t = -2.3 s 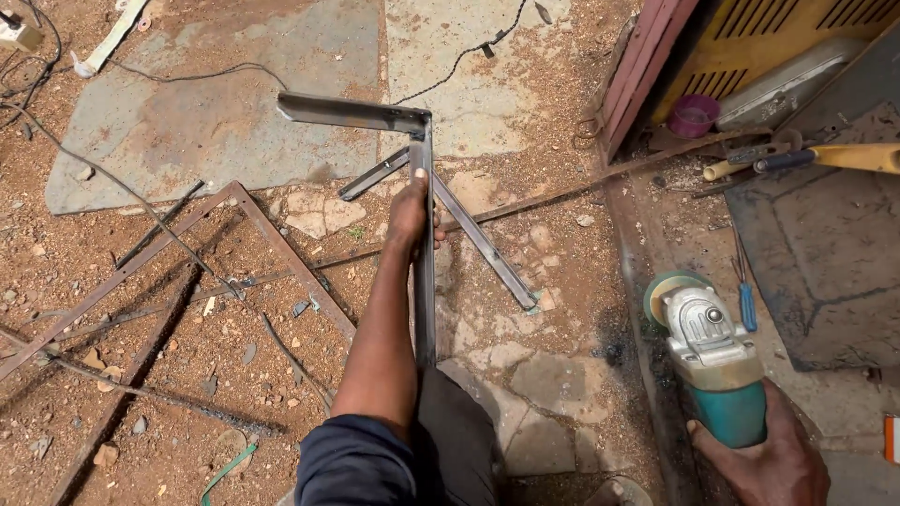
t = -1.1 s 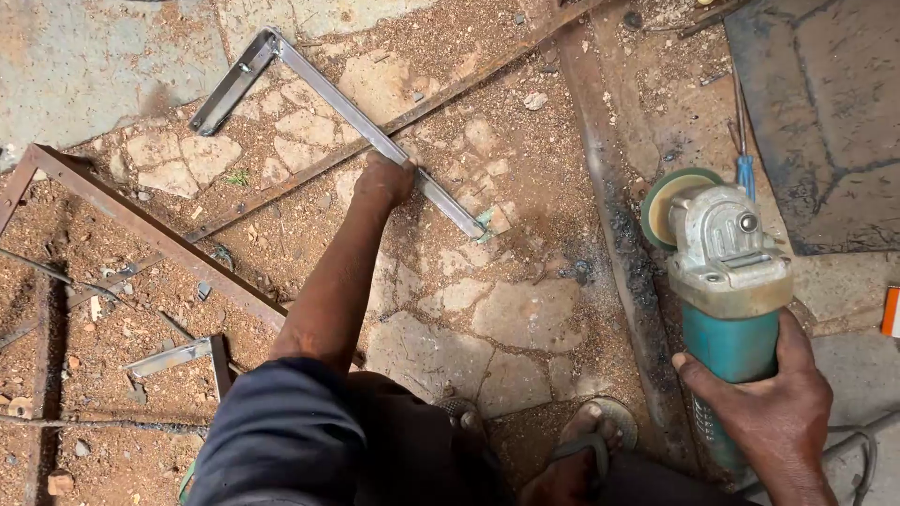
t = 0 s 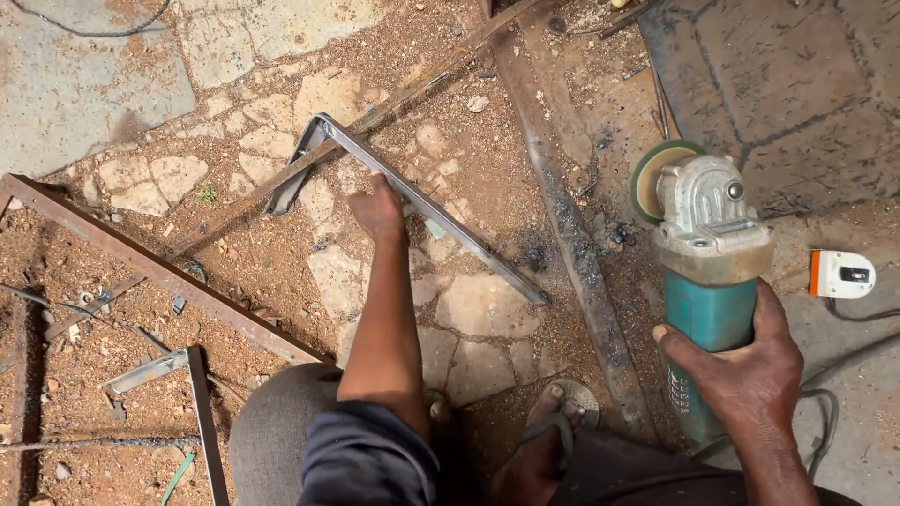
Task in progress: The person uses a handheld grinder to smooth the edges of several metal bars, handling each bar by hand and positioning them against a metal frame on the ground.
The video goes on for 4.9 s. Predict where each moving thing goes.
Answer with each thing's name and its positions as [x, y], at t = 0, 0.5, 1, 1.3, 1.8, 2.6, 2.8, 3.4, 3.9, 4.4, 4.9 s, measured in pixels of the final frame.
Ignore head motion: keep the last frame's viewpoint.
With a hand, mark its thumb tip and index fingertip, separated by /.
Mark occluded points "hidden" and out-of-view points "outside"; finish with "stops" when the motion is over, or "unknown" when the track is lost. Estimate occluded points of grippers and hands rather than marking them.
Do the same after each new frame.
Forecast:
teal angle grinder: [710, 281] [671, 279] [681, 303] [640, 323] [588, 308] [600, 301] stops
L-shaped steel bar: [401, 186] [385, 193] [328, 215] [405, 238] [418, 247] [360, 243] [359, 244] [369, 250] [376, 249] [384, 245] [385, 247]
left hand: [379, 176]/[371, 195] [334, 132]/[348, 143] [216, 179]/[236, 181] [316, 220]/[314, 215] [351, 234]/[359, 234] [359, 232]/[356, 233] [357, 230]/[353, 233] [360, 234]/[356, 235] stops
right hand: [663, 331]/[730, 274] [634, 328]/[691, 266] [646, 363]/[702, 293] [620, 389]/[652, 324] [575, 367]/[595, 315] [583, 350]/[610, 303] [584, 349]/[607, 302] [585, 347]/[606, 303] [583, 347]/[608, 299] [581, 344]/[606, 293] [583, 347]/[614, 293]

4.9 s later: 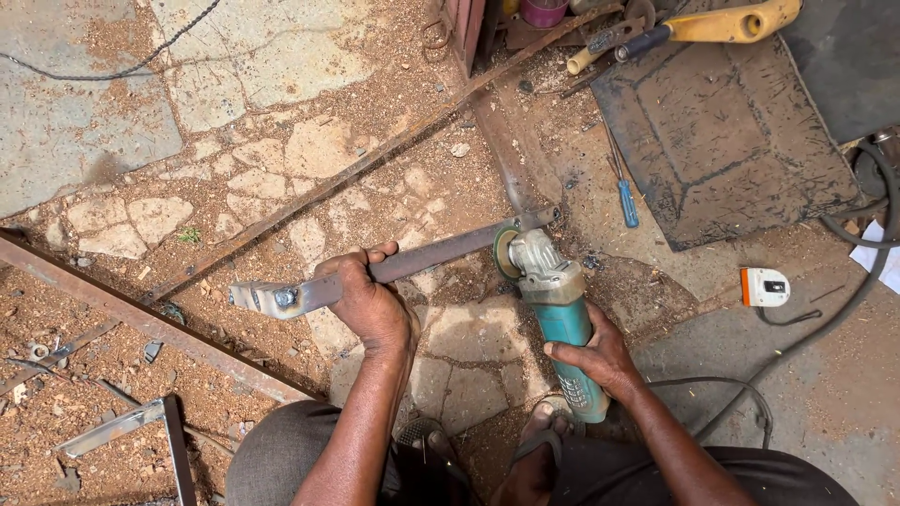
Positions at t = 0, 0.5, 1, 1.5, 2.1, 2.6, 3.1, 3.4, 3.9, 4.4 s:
teal angle grinder: [558, 304] [586, 290] [572, 320] [569, 322] [567, 321] [568, 321] [569, 322] [570, 321] [570, 316] [604, 306]
right hand: [549, 349]/[569, 300] [573, 334]/[585, 303] [567, 368]/[580, 324] [562, 366]/[575, 322] [559, 365]/[572, 322] [561, 365]/[575, 321] [560, 365]/[574, 323] [562, 365]/[576, 323] [562, 361]/[575, 321] [585, 349]/[606, 320]

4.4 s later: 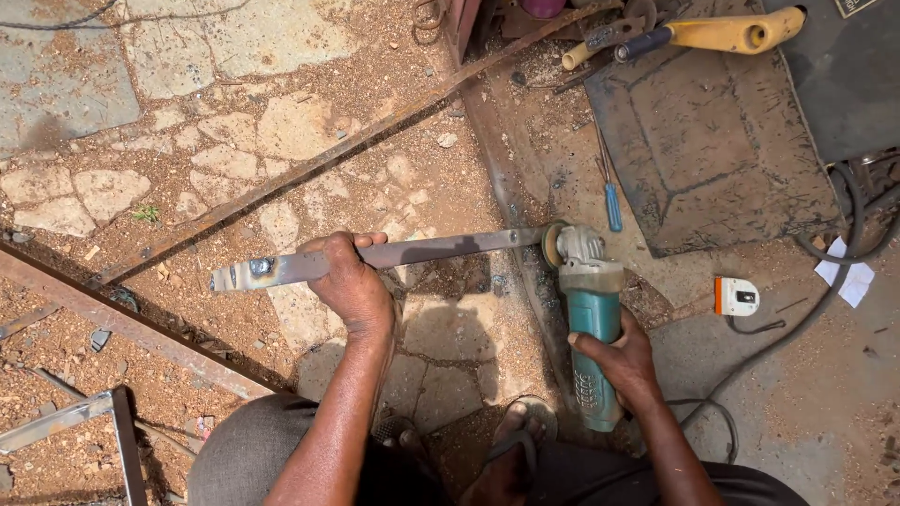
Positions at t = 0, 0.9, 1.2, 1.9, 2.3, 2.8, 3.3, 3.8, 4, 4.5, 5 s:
teal angle grinder: [592, 295] [569, 275] [570, 273] [611, 257] [604, 256] [606, 257] [607, 264] [607, 269] [607, 276] [593, 280] [594, 282]
left hand: [339, 237]/[338, 238] [314, 240]/[331, 244] [318, 240]/[334, 243] [314, 243]/[320, 239] [313, 251]/[318, 248] [315, 250]/[321, 251] [314, 251]/[318, 251] [316, 248]/[320, 248] [318, 247]/[323, 247] [329, 246]/[330, 246] [332, 246]/[334, 246]
right hand: [574, 339]/[593, 310] [561, 321]/[584, 273] [559, 320]/[587, 272] [589, 299]/[627, 268] [586, 301]/[626, 268] [588, 301]/[621, 267] [589, 308]/[622, 277] [593, 315]/[621, 283] [595, 326]/[620, 287] [583, 329]/[608, 286] [582, 329]/[612, 283]

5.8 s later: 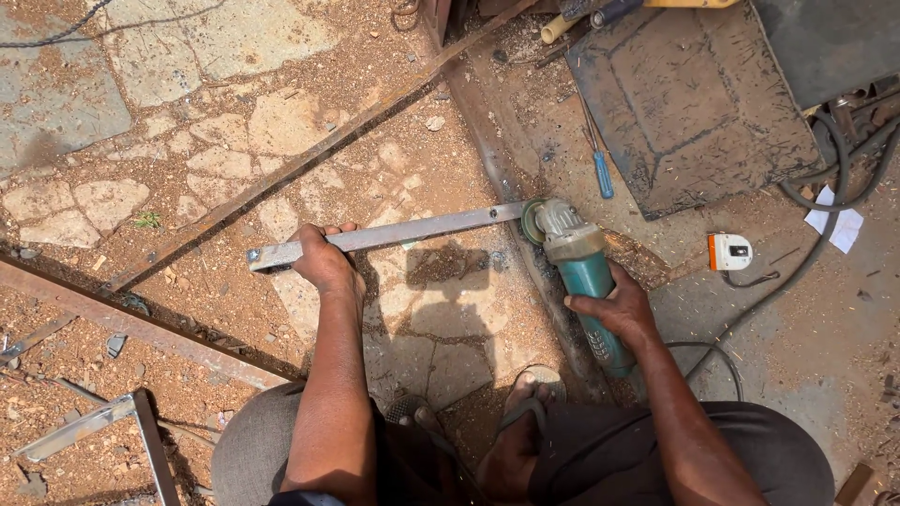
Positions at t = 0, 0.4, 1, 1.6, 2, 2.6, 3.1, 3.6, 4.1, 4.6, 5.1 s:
teal angle grinder: [578, 257] [582, 258] [583, 260] [584, 259] [587, 257] [607, 257] [602, 250] [594, 234] [599, 229] [599, 233] [599, 237]
right hand: [569, 305]/[597, 260] [571, 304]/[599, 259] [572, 306]/[599, 263] [573, 306]/[601, 261] [575, 304]/[602, 262] [594, 303]/[620, 266] [586, 294]/[610, 263] [576, 277]/[600, 248] [585, 275]/[612, 243] [580, 277]/[616, 237] [584, 281]/[619, 244]

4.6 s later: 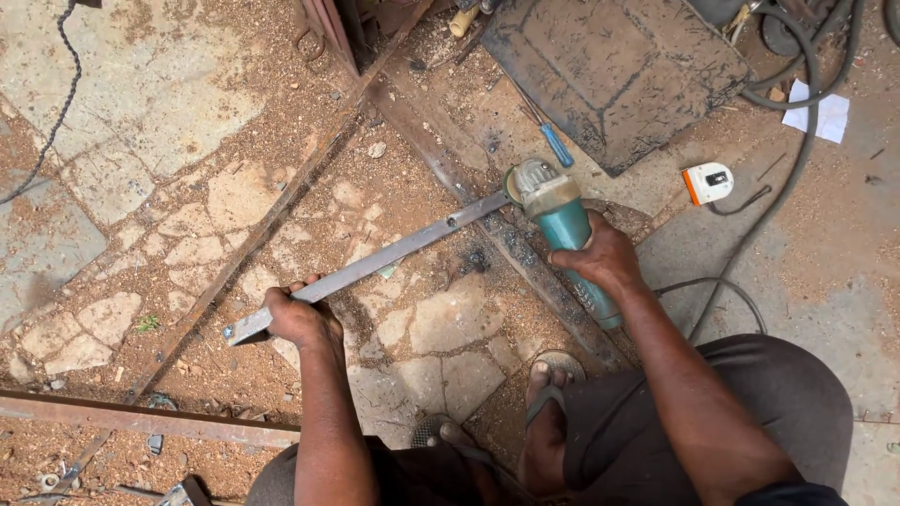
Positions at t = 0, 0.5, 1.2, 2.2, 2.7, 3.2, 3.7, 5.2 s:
teal angle grinder: [558, 211] [560, 215] [589, 195] [574, 221] [567, 212] [573, 225] [565, 225] [558, 217]
left hand: [279, 291]/[279, 291] [277, 290]/[280, 292] [254, 294]/[271, 301] [279, 378]/[253, 381] [178, 315]/[153, 320] [189, 314]/[145, 320] [189, 320]/[149, 328] [198, 336]/[157, 338]
right hand: [550, 260]/[578, 210] [556, 263]/[583, 215] [576, 248]/[604, 205] [600, 273]/[594, 205] [593, 260]/[583, 185] [596, 273]/[588, 202] [593, 273]/[581, 204] [591, 260]/[572, 192]

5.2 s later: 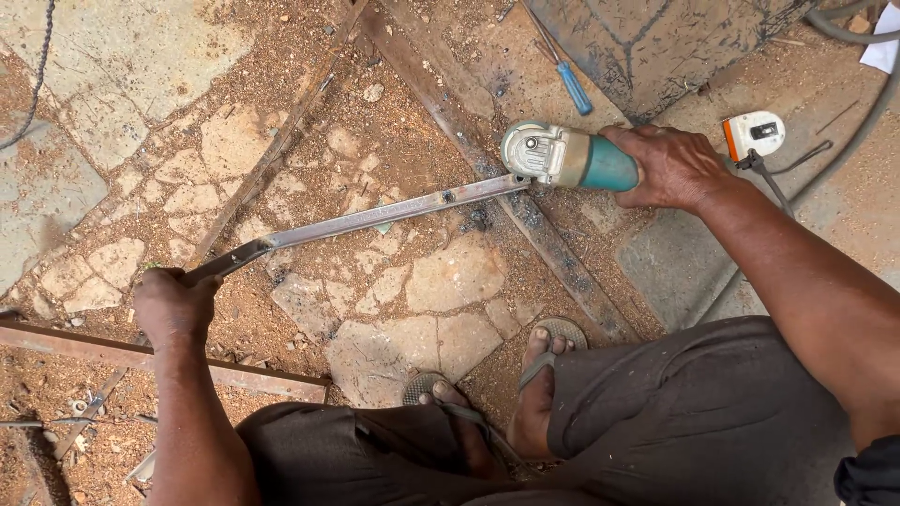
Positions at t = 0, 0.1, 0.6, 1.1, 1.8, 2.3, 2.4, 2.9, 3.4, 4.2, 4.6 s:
teal angle grinder: [588, 160] [589, 160] [586, 155] [573, 164] [588, 161] [582, 161] [586, 159] [593, 164] [583, 167] [519, 176] [507, 178]
L-shaped steel bar: [359, 221] [357, 220] [358, 216] [355, 214] [357, 221] [357, 220] [356, 222] [358, 222] [358, 225] [346, 227] [340, 230]
right hand: [623, 210]/[605, 132] [624, 209]/[606, 132] [626, 205]/[606, 127] [606, 213]/[594, 134] [624, 210]/[603, 133] [621, 206]/[595, 132] [620, 204]/[598, 133] [628, 211]/[605, 137] [619, 210]/[594, 137] [561, 225]/[532, 152] [548, 222]/[520, 154]

